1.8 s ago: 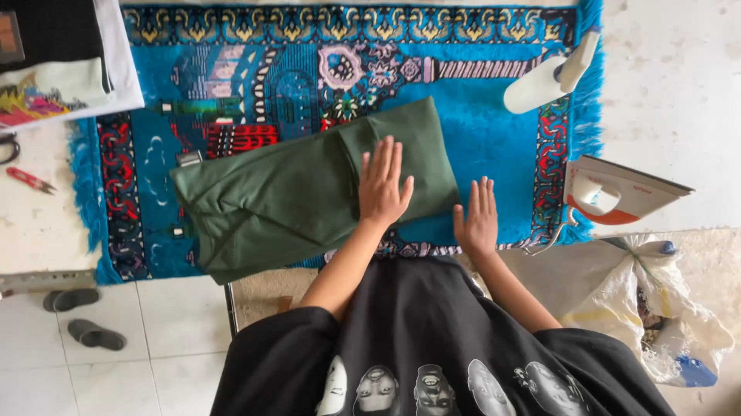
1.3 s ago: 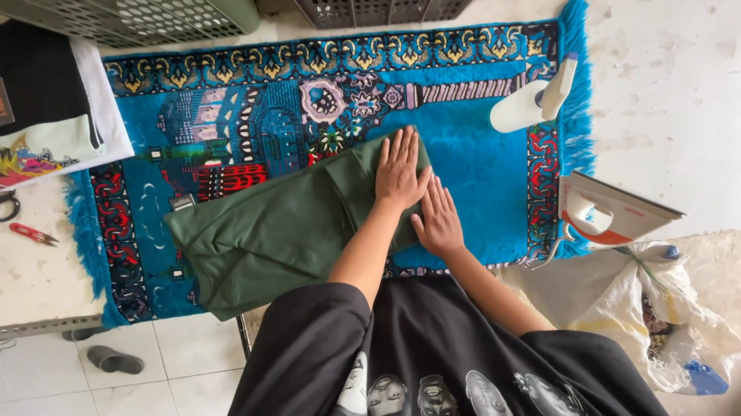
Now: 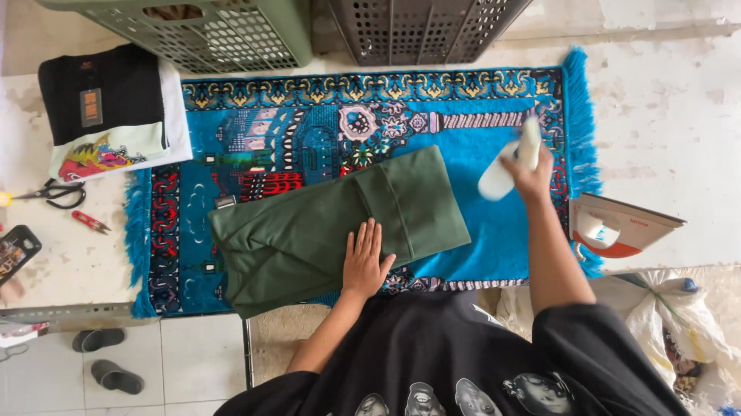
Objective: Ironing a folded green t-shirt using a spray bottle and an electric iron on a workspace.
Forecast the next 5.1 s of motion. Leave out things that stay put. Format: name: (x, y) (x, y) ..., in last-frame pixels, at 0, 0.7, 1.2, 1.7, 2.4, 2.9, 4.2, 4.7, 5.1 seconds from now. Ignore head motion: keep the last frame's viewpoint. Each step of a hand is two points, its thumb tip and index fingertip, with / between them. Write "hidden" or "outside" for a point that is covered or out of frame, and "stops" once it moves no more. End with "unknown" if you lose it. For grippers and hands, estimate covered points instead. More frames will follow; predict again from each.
white spray bottle: (509, 162) (500, 307) (493, 308) (488, 308) (520, 197) (537, 196) stops
white and orange electric iron: (617, 226) (617, 226) (617, 226) (617, 226) (617, 226) (617, 226) (464, 247) (434, 225) (415, 189)
left hand: (396, 256)/(380, 224) (390, 267)/(378, 233) (353, 328)/(352, 314) (343, 315)/(345, 304) (319, 284)/(322, 270) (347, 294)/(352, 282) (402, 280)/(403, 249) (389, 279)/(392, 252) (386, 279)/(389, 251)
right hand: (497, 158)/(515, 140) (477, 294)/(490, 285) (479, 292)/(488, 280) (473, 290)/(482, 295) (515, 182)/(549, 172) (518, 204)/(591, 180) (467, 264)/(482, 245) (430, 223)/(441, 215) (403, 169)/(419, 166)

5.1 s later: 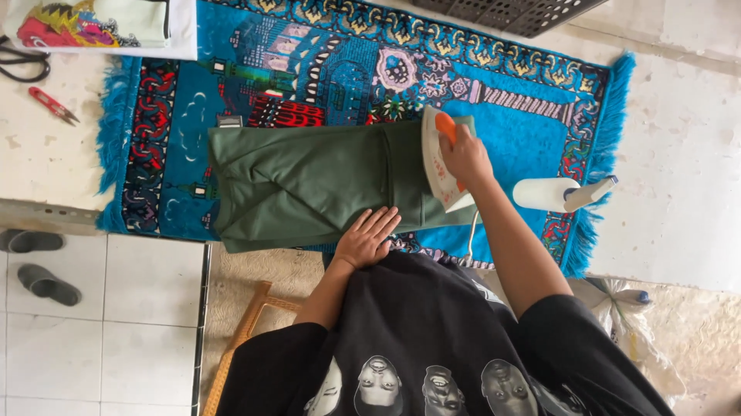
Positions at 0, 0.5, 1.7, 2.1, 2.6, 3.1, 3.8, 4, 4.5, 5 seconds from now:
white and orange electric iron: (446, 158) (468, 132) (466, 158) (445, 157) (444, 150) (443, 147) (484, 148) (483, 150) (450, 161) (481, 154)
left hand: (391, 243)/(401, 216) (390, 243)/(401, 216) (414, 159)/(400, 128) stops
right hand: (437, 134)/(452, 135) (470, 105)/(485, 112) (464, 133)/(474, 137) (436, 137)/(449, 136) (435, 126)/(447, 125) (431, 125)/(447, 123) (485, 121)/(495, 128) (485, 121)/(492, 132) (434, 138)/(450, 138) (471, 126)/(489, 133)

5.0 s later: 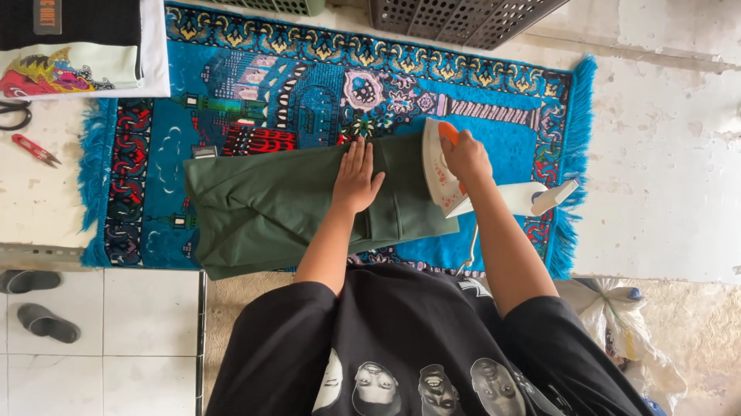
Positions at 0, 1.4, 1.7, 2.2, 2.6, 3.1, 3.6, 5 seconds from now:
white and orange electric iron: (447, 165) (450, 173) (443, 171) (436, 167) (451, 168) (423, 173) (444, 171) (417, 197)
right hand: (437, 138)/(457, 143) (444, 146)/(461, 156) (433, 146)/(449, 153) (426, 141)/(446, 143) (443, 138)/(460, 147) (412, 146)/(432, 149) (431, 139)/(449, 147) (409, 183)/(424, 185)

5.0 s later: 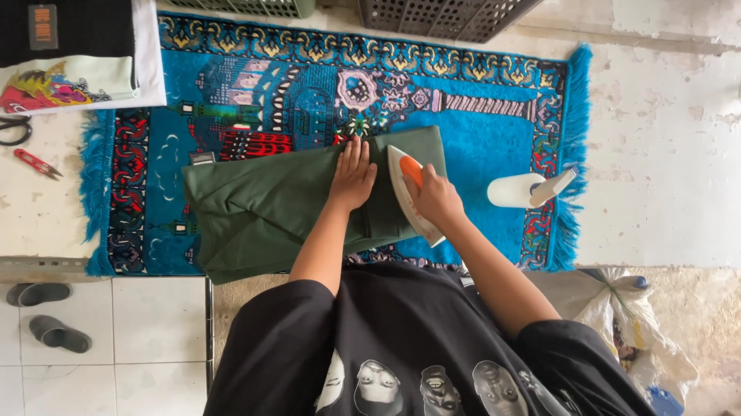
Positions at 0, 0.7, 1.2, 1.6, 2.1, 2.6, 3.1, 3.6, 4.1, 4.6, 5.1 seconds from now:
white and orange electric iron: (415, 193) (421, 213) (422, 221) (443, 208) (440, 220) (443, 219) (462, 232) (463, 238) (431, 235) (424, 228) (426, 231)
left hand: (374, 165)/(367, 143) (383, 183)/(364, 152) (387, 220)/(371, 192) (386, 220)/(370, 193) (387, 219)/(370, 191) (386, 219)/(371, 191) (386, 219)/(370, 192) (370, 246)/(380, 224) (300, 256)/(298, 229) (280, 268)/(273, 238) (283, 267)/(273, 237)
right hand: (406, 179)/(422, 180) (409, 220)/(427, 220) (411, 225)/(430, 225) (442, 204)/(458, 210) (432, 221)/(446, 216) (440, 214)/(455, 221) (470, 219)/(475, 232) (473, 230)/(476, 241) (443, 238)/(454, 238) (437, 228)/(447, 230) (437, 229)/(447, 232)

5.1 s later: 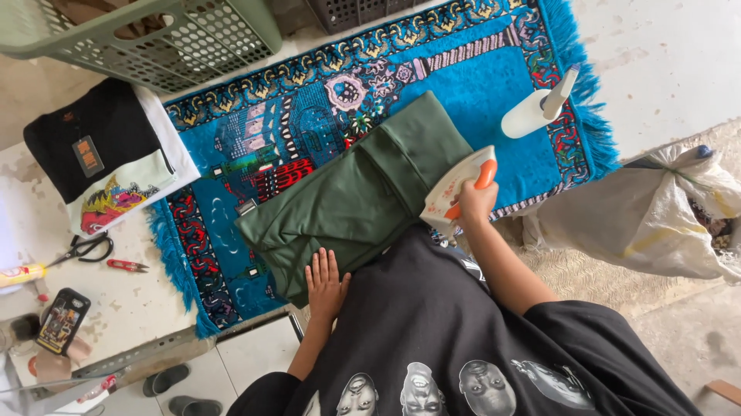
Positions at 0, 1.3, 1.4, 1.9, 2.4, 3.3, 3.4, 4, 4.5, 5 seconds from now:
white and orange electric iron: (462, 190) (465, 201) (471, 206) (454, 188) (479, 204) (480, 202) (484, 207) (460, 191) (462, 172) (413, 137)
right hand: (471, 183)/(482, 182) (470, 198)/(484, 197) (477, 203)/(492, 204) (466, 179)/(470, 184) (491, 191)/(500, 201) (490, 194)/(499, 200) (494, 194)/(504, 203) (473, 179)/(479, 189) (464, 164)/(472, 166) (397, 120)/(407, 113)

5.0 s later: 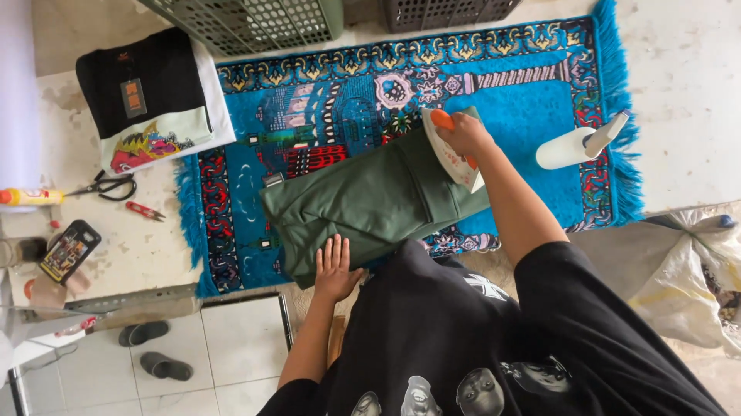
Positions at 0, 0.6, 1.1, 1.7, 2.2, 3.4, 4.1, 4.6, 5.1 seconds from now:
green t-shirt: (373, 196) (373, 196) (373, 196) (374, 197) (382, 200) (395, 197) stops
white and orange electric iron: (452, 148) (510, 213) (669, 181) (644, 180) stops
left hand: (363, 270)/(346, 239) (364, 270)/(347, 240) (342, 260)/(310, 246) (312, 269)/(305, 275) (300, 272)/(294, 269) (303, 270)/(303, 261) (384, 197)/(392, 185) (350, 219)/(356, 210) (341, 218)/(330, 209)
right hand: (440, 128)/(449, 123) (505, 207)/(521, 216) (660, 189)/(665, 190) (621, 192)/(629, 197) (533, 229)/(544, 221) (473, 165)/(483, 159) (422, 199)/(437, 188) (415, 225)/(423, 192) (422, 228)/(424, 195)

